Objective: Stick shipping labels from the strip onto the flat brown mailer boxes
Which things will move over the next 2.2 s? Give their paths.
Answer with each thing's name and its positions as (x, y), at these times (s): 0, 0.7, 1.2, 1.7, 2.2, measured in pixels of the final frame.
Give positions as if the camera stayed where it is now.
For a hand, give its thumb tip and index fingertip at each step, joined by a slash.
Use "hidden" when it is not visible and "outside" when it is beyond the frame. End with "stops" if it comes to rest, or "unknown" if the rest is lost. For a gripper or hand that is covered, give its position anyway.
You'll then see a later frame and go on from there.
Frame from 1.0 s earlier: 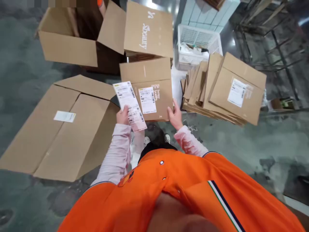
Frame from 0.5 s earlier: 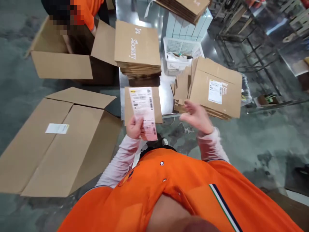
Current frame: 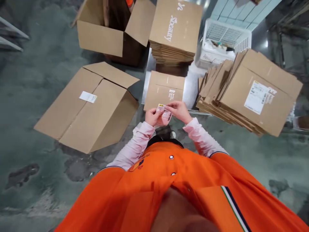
strip of shipping labels: (164, 116) (156, 128) (158, 111) (160, 84) (163, 113)
flat brown mailer box: (165, 92) (165, 92) (164, 93) (194, 92) (266, 91)
white shipping label: (164, 111) (165, 98) (162, 98) (193, 97) (260, 96)
left hand: (165, 110)/(162, 114) (154, 125)/(153, 129) unknown
right hand: (165, 108)/(165, 107) (157, 104)/(157, 94) (176, 107)/(178, 104) unknown

